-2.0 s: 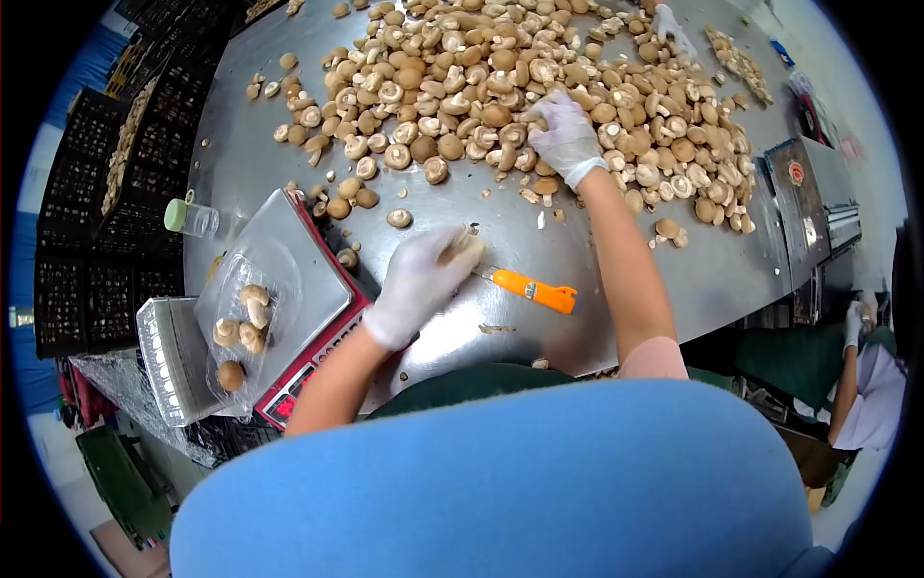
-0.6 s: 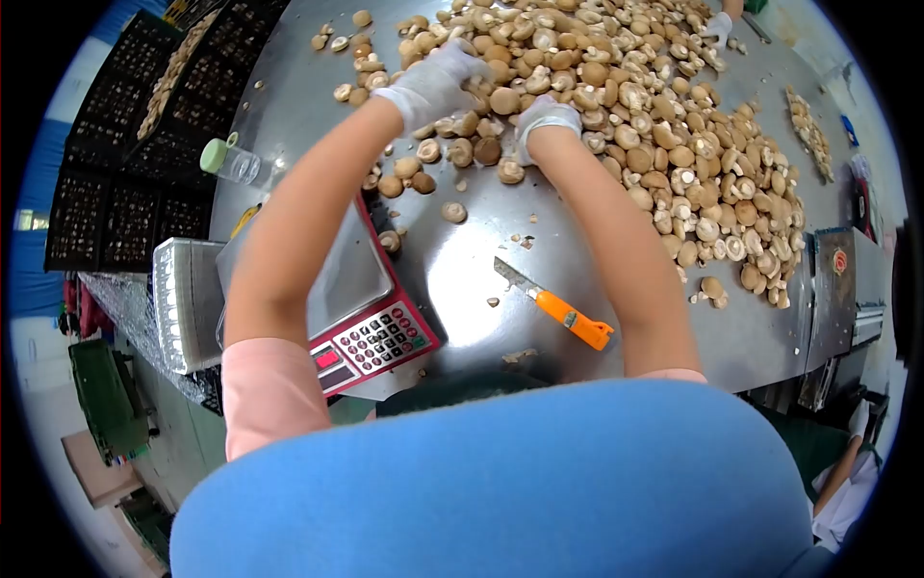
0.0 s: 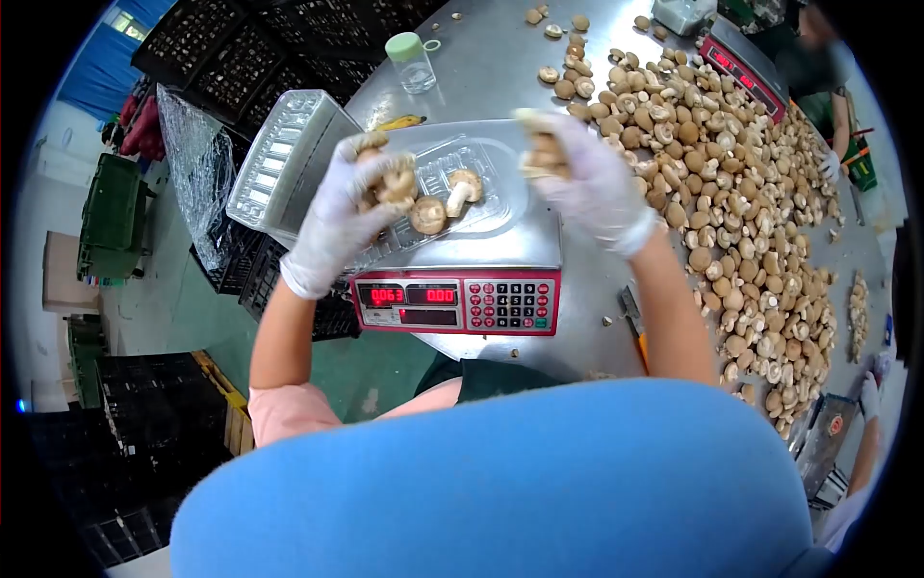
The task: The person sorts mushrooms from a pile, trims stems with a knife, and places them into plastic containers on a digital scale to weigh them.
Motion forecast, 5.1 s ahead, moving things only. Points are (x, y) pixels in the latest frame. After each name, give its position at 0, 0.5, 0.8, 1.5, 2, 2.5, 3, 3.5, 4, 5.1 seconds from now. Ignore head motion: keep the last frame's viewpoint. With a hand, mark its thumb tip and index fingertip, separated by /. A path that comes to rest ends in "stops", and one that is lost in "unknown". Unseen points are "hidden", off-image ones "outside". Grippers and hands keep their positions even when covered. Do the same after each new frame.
orange utility knife: (640, 335) hidden hidden hidden hidden hidden (649, 350) (606, 346) (617, 354) (635, 342)
handful of brown mushrooms: (387, 176) (342, 209) (331, 207) (391, 197) (391, 197) hidden hidden hidden hidden hidden
handful of brown mushrooms: (544, 155) (430, 153) (438, 171) (424, 185) (443, 204) hidden hidden hidden hidden hidden
brown mushrooms with stems: hidden hidden hidden hidden (443, 204) (434, 190) (505, 241) (587, 328) (570, 315) hidden
left hand: (409, 204)/(407, 160) (402, 239)/(368, 168) (387, 225)/(361, 165) (415, 219)/(399, 153) (432, 228)/(434, 159) (435, 214)/(437, 168) (513, 234)/(530, 228) (604, 360)/(607, 326) (574, 336)/(587, 299) (484, 229)/(490, 161)
right hand: (538, 173)/(526, 123) (417, 159)/(416, 126) (407, 135)/(405, 148) (419, 193)/(406, 166) (495, 177)/(477, 159) (554, 225)/(551, 197) (645, 354)/(662, 338) (604, 351)/(611, 342) (608, 359)/(613, 346) (647, 268)/(662, 241)

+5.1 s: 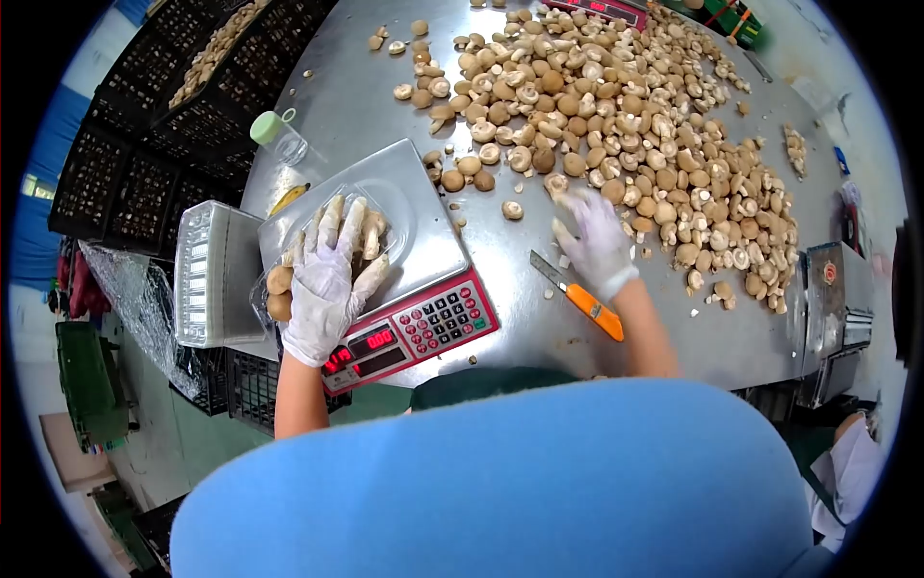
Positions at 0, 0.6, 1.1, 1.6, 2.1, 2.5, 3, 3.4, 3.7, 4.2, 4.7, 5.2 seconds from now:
clear plastic tray: (321, 257) (321, 257) (321, 257) (321, 257) (321, 257) (321, 257) (321, 257) (321, 257) (321, 257) (346, 255) (587, 274) (720, 350)
handful of brown mushrooms: hidden (467, 152) (467, 153) (471, 144) (270, 292) (292, 216) (308, 250) (308, 254) (308, 254) hidden hidden hidden
left hand: (381, 266)/(359, 205) (292, 255)/(267, 214) (222, 316)/(194, 294) (218, 357)/(196, 337) (289, 338)/(233, 307) (291, 334)/(239, 302) (262, 324)/(230, 294) (232, 329)/(207, 306) (244, 317)/(225, 292) (290, 306)/(278, 278) (505, 293)/(499, 249) (700, 352)/(702, 313)
right hand: (557, 227)/(560, 195) (467, 148)/(454, 136) (453, 165)/(457, 140) (481, 112)/(447, 128) (290, 320)/(254, 316) (280, 237)/(266, 202) (283, 238)/(284, 217) (509, 190)/(506, 175) (436, 201)/(430, 171) (411, 200)/(410, 190) (662, 286)/(664, 276) (763, 377)/(769, 370)

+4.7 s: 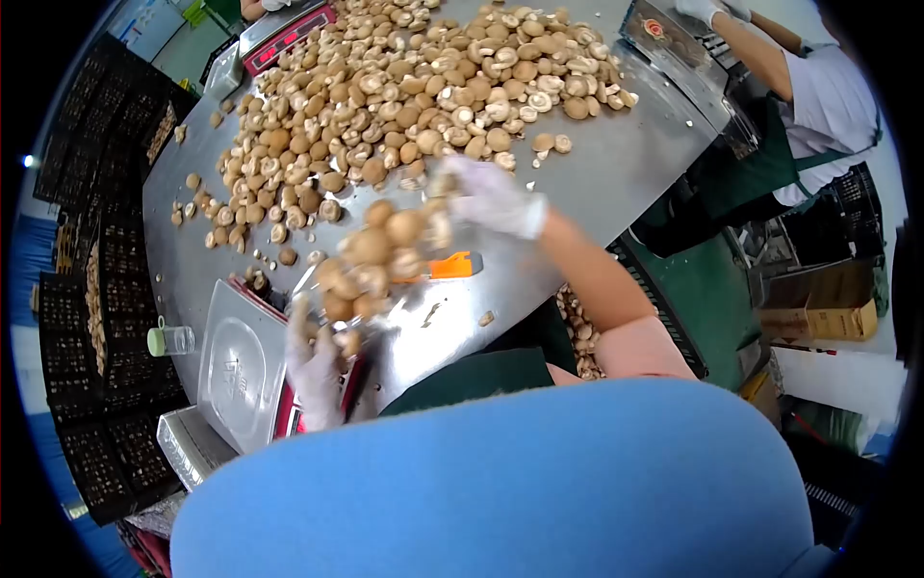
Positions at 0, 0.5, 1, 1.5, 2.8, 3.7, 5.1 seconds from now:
clear plastic tray: (383, 256) (595, 189) (603, 163) (632, 156) (632, 156) (632, 156) hidden
left hand: (328, 328)/(306, 301) (555, 214)/(534, 180) (335, 300)/(303, 258) (187, 455)/(188, 455) (205, 407)/(184, 397) (470, 93)/(466, 43) (419, 59)/(419, 45)
right hand: (447, 204)/(439, 195) (669, 169)/(667, 158) (616, 162)/(621, 143) (626, 129)/(629, 112) (422, 146)/(382, 123) (435, 166)/(418, 146) (471, 91)/(479, 79)

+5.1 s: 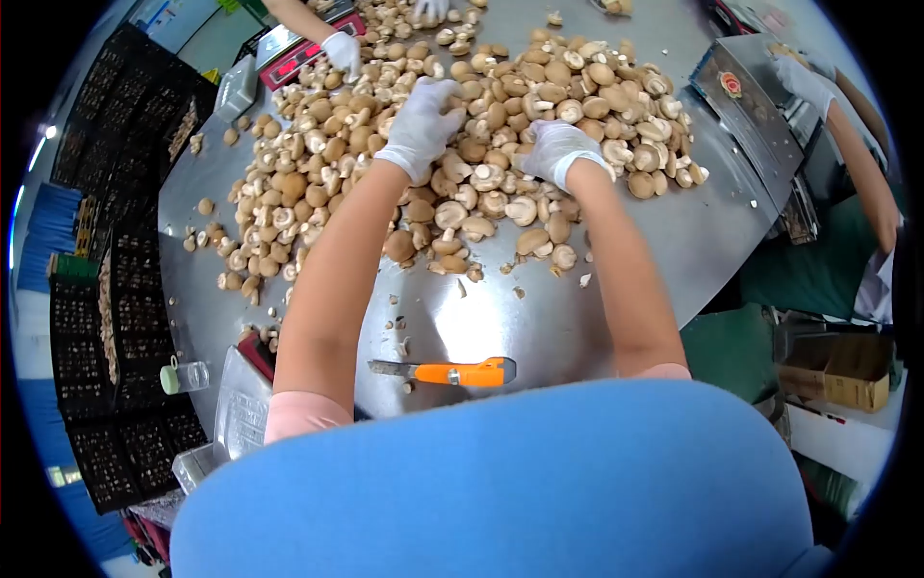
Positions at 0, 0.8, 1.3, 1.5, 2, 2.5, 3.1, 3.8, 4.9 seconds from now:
handful of brown mushrooms: (455, 110) (230, 394) (226, 478) (232, 469) (248, 457) (274, 460) (247, 470) (245, 456) (245, 456)
handful of brown mushrooms: (531, 144) (374, 257) (262, 417) (244, 425) (246, 415) stops
left hand: (462, 108)/(463, 89) (205, 407)/(213, 361) (191, 485)/(191, 465) (199, 477)/(199, 458) (211, 460)/(212, 447) (234, 463)/(235, 446) (223, 481)/(217, 465) (248, 454)/(208, 437) (421, 152)/(430, 140)
right hand: (523, 157)/(534, 137) (324, 251)/(301, 282) (255, 460)/(230, 446) (233, 486)/(209, 466) (243, 489)/(232, 485) (280, 489)/(272, 480) (321, 464)/(318, 461) (471, 189)/(461, 165) (555, 124)/(542, 75)

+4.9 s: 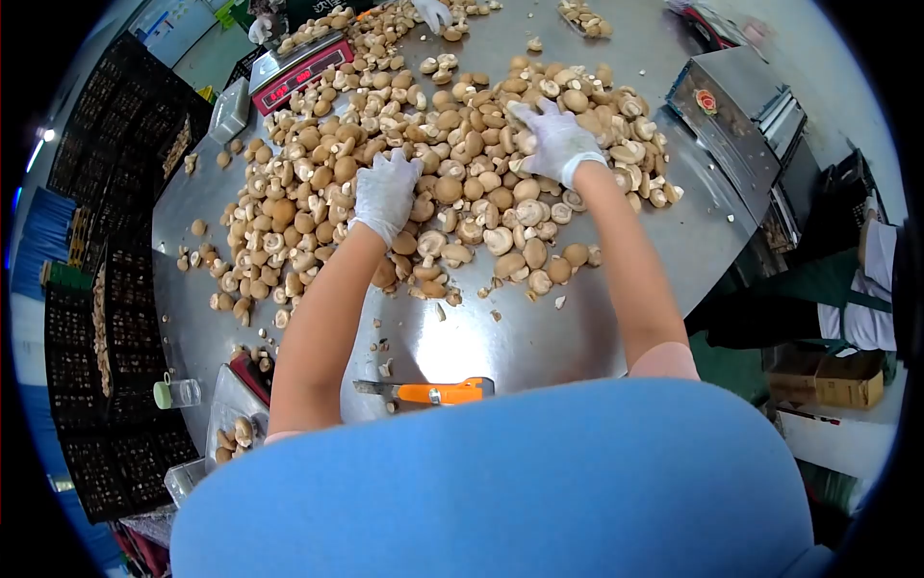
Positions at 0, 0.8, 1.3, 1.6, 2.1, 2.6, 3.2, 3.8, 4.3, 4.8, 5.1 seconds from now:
clear plastic tray: (234, 433) (234, 433) (234, 433) (234, 433) (234, 433) (234, 433) (234, 433) (234, 433) (240, 456) stops
handful of brown mushrooms: (401, 162) (394, 196) (248, 353) (183, 515) (219, 504) (214, 495) (236, 503) (236, 503) hidden hidden hidden
handful of brown mushrooms: (525, 133) (515, 145) (370, 247) (267, 370) (238, 439) (223, 466) (220, 457) (220, 457) hidden hidden hidden
left hand: (402, 182)/(412, 170) (396, 208)/(390, 184) (260, 353)/(253, 310) (194, 515)/(169, 491) (234, 501)/(200, 488) (221, 496)/(202, 486) (193, 518)/(185, 499) (222, 522)/(207, 510) (228, 516)/(218, 512) (214, 519)/(200, 514) (212, 513)/(184, 488)
right hand: (529, 153)/(517, 104) (503, 170)/(502, 131) (349, 284)/(330, 239) (253, 416)/(222, 383) (244, 460)/(206, 456) (215, 489)/(191, 484) (236, 370)/(221, 350) (279, 415)/(253, 403) (241, 440)/(231, 424) (218, 491)/(194, 471) (196, 467)/(198, 452)

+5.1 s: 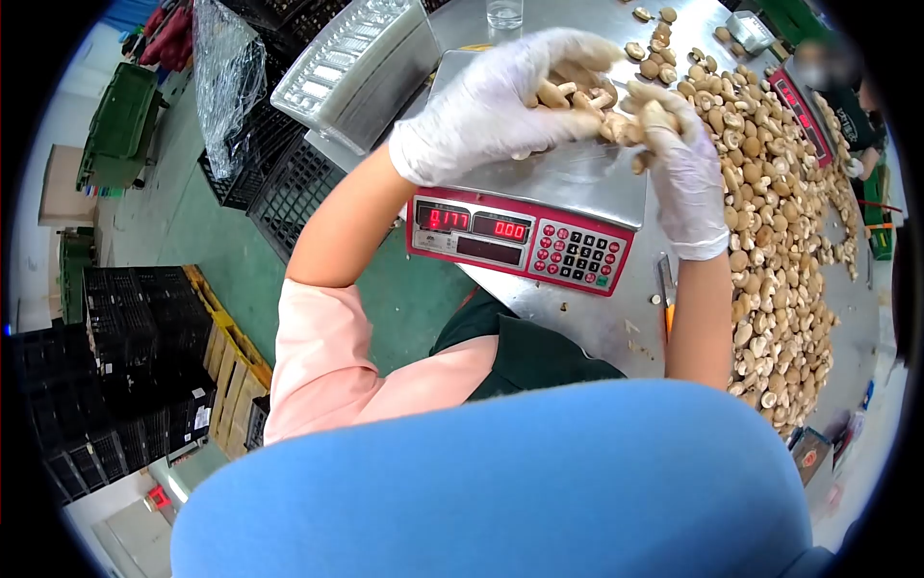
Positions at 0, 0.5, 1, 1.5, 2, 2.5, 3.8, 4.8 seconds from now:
clear plastic tray: (541, 116) (541, 116) (541, 116) (557, 127) (723, 362) (697, 444) hidden (739, 473)
left hand: (598, 130)/(615, 72) (601, 130)/(616, 78) (518, 59)/(508, 10) (459, 151)/(445, 104) (672, 327)/(699, 272) (705, 428)/(721, 392) (356, 58)/(353, 45) (748, 342)/(761, 339)
right hand: (645, 102)/(631, 92) (611, 140)/(624, 129) (664, 118)/(663, 117) (646, 151)/(643, 147) (726, 407)/(730, 405) (700, 490)/(696, 488) (702, 369)/(709, 358) (754, 379)/(761, 375)

